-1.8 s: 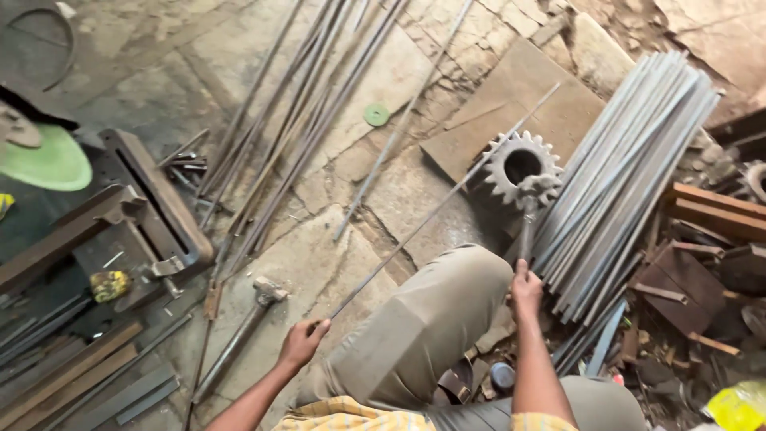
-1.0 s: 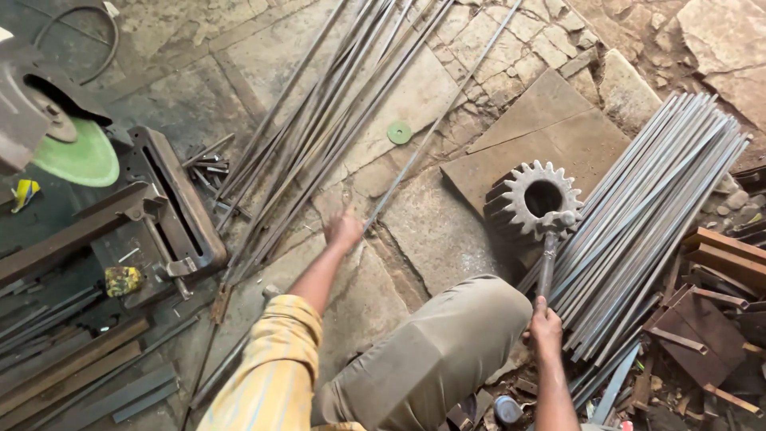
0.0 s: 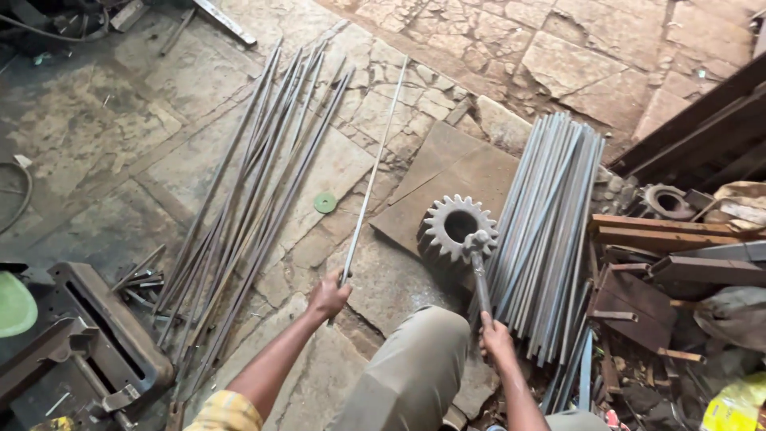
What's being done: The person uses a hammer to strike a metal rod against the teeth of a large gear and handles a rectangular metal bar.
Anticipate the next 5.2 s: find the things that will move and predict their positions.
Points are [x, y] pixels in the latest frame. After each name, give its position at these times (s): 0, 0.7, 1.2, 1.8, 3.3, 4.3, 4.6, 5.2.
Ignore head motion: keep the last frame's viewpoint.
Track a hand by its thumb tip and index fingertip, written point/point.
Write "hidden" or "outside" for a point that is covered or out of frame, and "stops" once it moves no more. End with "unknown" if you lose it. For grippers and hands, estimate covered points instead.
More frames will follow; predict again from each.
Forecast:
steel-handled hammer: [480, 277] [485, 277] [488, 278] [487, 272] [490, 284] [506, 232] [516, 211] [525, 204]
long square steel bar: [376, 174] [505, 283] [555, 311] [602, 317] [563, 286] [452, 220] [443, 228] [422, 257]
left hand: [349, 287]/[344, 276] [472, 355]/[492, 324] [569, 425]/[558, 355] [589, 414]/[605, 353] [596, 347]/[627, 384] [371, 321]/[367, 318] [352, 341]/[347, 340] [320, 383]/[312, 384]
right hand: [484, 310]/[480, 331] [488, 313]/[483, 328] [489, 324]/[485, 340] [491, 318]/[488, 335] [494, 324]/[487, 342] [496, 277]/[487, 284] [514, 264]/[498, 277] [518, 258]/[503, 270]

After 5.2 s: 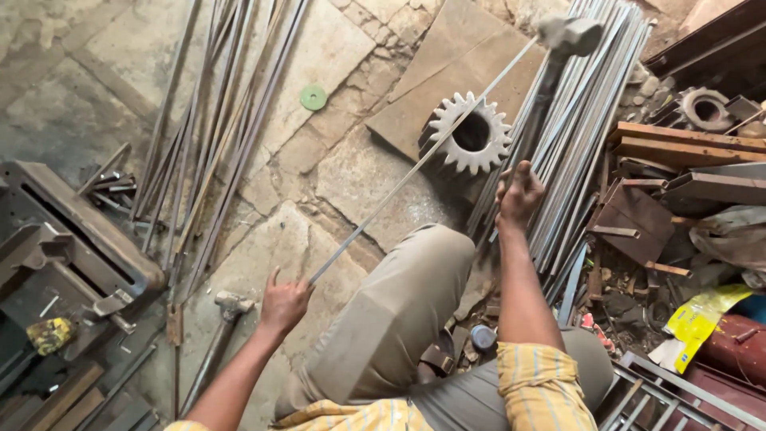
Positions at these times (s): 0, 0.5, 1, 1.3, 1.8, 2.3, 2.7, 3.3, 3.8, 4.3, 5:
steel-handled hammer: [542, 102] [489, 170] [492, 186] [489, 187] [492, 191] [519, 162] [485, 145] [477, 154] [494, 190] [496, 189] [492, 194]
long square steel bar: [421, 163] [422, 164] [528, 218] [595, 214] [462, 157] [430, 158] [417, 172] [391, 201] [417, 180] [597, 202] [632, 202]
left hand: [313, 289]/[305, 290] [315, 301]/[305, 300] [523, 241]/[541, 256] [582, 217]/[610, 238] [462, 159]/[466, 167] [373, 221]/[370, 223] [342, 260]/[343, 264] [307, 308]/[310, 313] [379, 237]/[378, 235] [584, 293]/[613, 243] [640, 289]/[661, 313]
right hand: [526, 165]/[506, 179] [487, 210]/[478, 235] [501, 225]/[489, 240] [505, 231]/[490, 248] [491, 227]/[487, 250] [519, 211]/[501, 227] [493, 185]/[482, 197] [483, 188]/[478, 209] [495, 223]/[489, 249] [503, 237]/[494, 257] [500, 234]/[490, 251]

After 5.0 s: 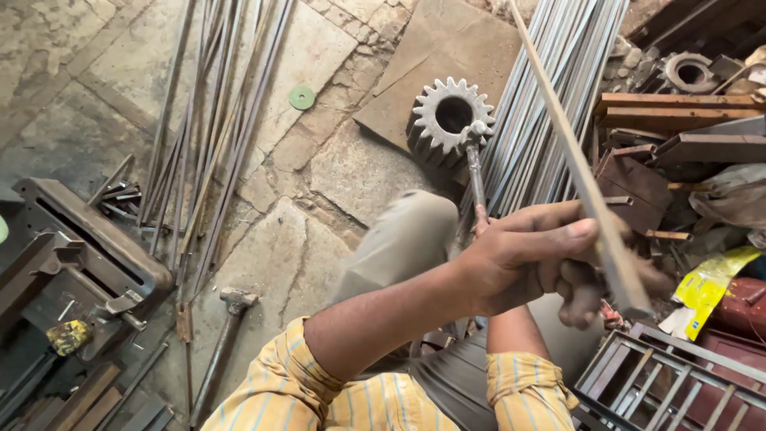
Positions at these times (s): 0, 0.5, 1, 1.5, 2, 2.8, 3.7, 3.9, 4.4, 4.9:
steel-handled hammer: [475, 171] [477, 159] [478, 113] [477, 162] [468, 160] [470, 165] [511, 114] [486, 105] [473, 165] [473, 163]
long square steel bar: [567, 138] [403, 161] [419, 128] [397, 170] [538, 166] [557, 147] [408, 135] [399, 158] [382, 193] [427, 153]
left hand: [579, 218]/[605, 242] [361, 231]/[357, 233] [330, 250]/[327, 249] [361, 230]/[367, 240] [525, 139]/[548, 162] [534, 134]/[553, 153] [339, 240]/[340, 253] [329, 264]/[329, 276] [311, 320]/[300, 324] [382, 240]/[377, 240]
right hand: [485, 210]/[478, 228] [479, 197]/[468, 221] [474, 159]/[467, 174] [481, 199]/[477, 221] [473, 213]/[485, 193] [509, 213]/[492, 202] [497, 176]/[482, 186] [472, 157]/[467, 168] [473, 196]/[470, 218] [475, 192]/[472, 212]

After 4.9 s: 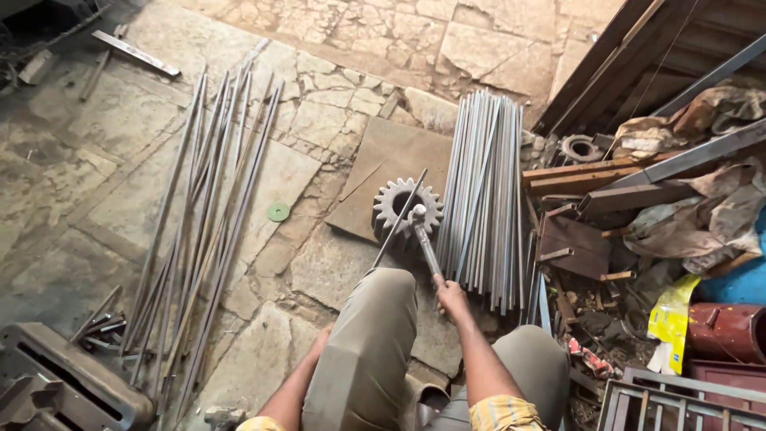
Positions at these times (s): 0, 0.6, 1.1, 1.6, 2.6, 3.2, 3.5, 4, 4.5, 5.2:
steel-handled hammer: [427, 248] [423, 247] [425, 249] [419, 245] [485, 179] [424, 216] [416, 240] [419, 245] [418, 249] [435, 257]
long square steel bar: [385, 245] [161, 209] [241, 276] [323, 317] [313, 332] [295, 363] [288, 367] [311, 339] [335, 297] [333, 298]
left hand: [356, 333]/[352, 335] [177, 181]/[178, 190] [192, 282]/[230, 270] [271, 351]/[313, 350] [285, 366]/[281, 386] [273, 386]/[267, 407] [276, 385]/[272, 388] [303, 356]/[298, 369] [351, 286]/[343, 279] [351, 277]/[343, 286]
right hand: [435, 273]/[436, 292] [432, 273]/[434, 293] [433, 274]/[434, 294] [428, 275]/[430, 294] [475, 235]/[462, 248] [435, 255]/[437, 274] [432, 261]/[439, 278] [428, 272]/[432, 296] [425, 274]/[429, 300] [443, 271]/[437, 280]

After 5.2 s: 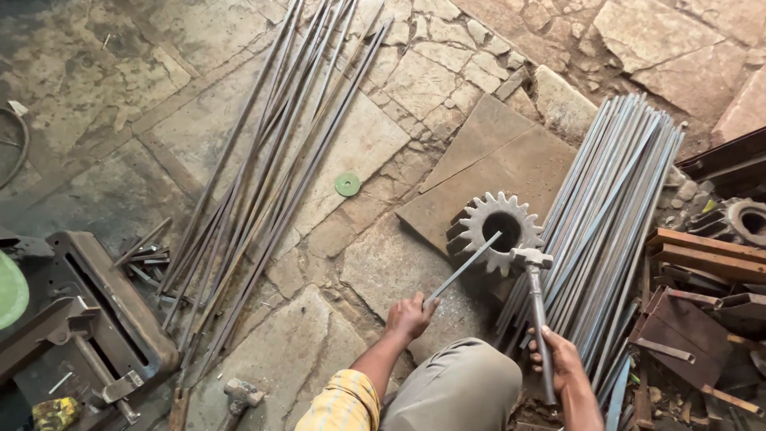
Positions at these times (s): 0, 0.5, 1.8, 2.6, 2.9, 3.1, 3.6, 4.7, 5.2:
steel-handled hammer: [537, 309] [563, 284] [579, 276] [526, 343] [499, 337] [503, 331] hidden [512, 383] [511, 361]
long square steel bar: [409, 316] [407, 326] [395, 339] [394, 334] [363, 368] [366, 360] [439, 304] outside outside
left hand: [437, 302]/[422, 304] [437, 307]/[419, 303] [418, 320]/[411, 323] [426, 331]/[404, 327] [345, 398]/[334, 399] [330, 406]/[314, 414] [412, 330]/[414, 340] outside outside
right hand: [544, 330]/[531, 335] [569, 312]/[566, 323] [588, 293]/[587, 302] [526, 367]/[520, 369] [496, 380]/[493, 386] [493, 380]/[496, 390] [494, 385]/[500, 394] [601, 407]/[586, 388] [588, 406]/[576, 377]

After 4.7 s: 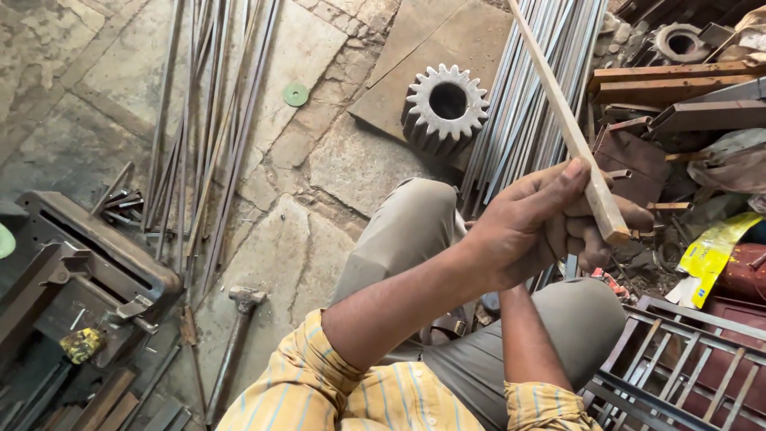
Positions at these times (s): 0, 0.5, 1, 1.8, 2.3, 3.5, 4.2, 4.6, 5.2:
steel-handled hammer: [462, 227] [458, 210] [453, 193] [466, 115] [456, 129] [472, 162] [470, 157] [476, 149] [498, 73]
long square steel bar: [560, 108] [545, 101] [395, 136] [426, 103] [428, 111] [540, 70] [556, 75] [411, 122] [431, 99]
left hand: [573, 161]/[603, 204] [550, 152]/[591, 179] [328, 262]/[330, 279] [389, 176]/[388, 187] [406, 156]/[405, 167] [559, 174]/[604, 169] [579, 154]/[595, 197] [350, 244]/[351, 257] [366, 219]/[362, 224]
right hand: [534, 223]/[521, 214] [525, 226]/[513, 208] [467, 230]/[461, 241] [468, 154]/[463, 173] [464, 159]/[463, 179] [478, 196]/[473, 219] [473, 194]/[469, 217] [484, 184]/[475, 207] [483, 131]/[472, 145]

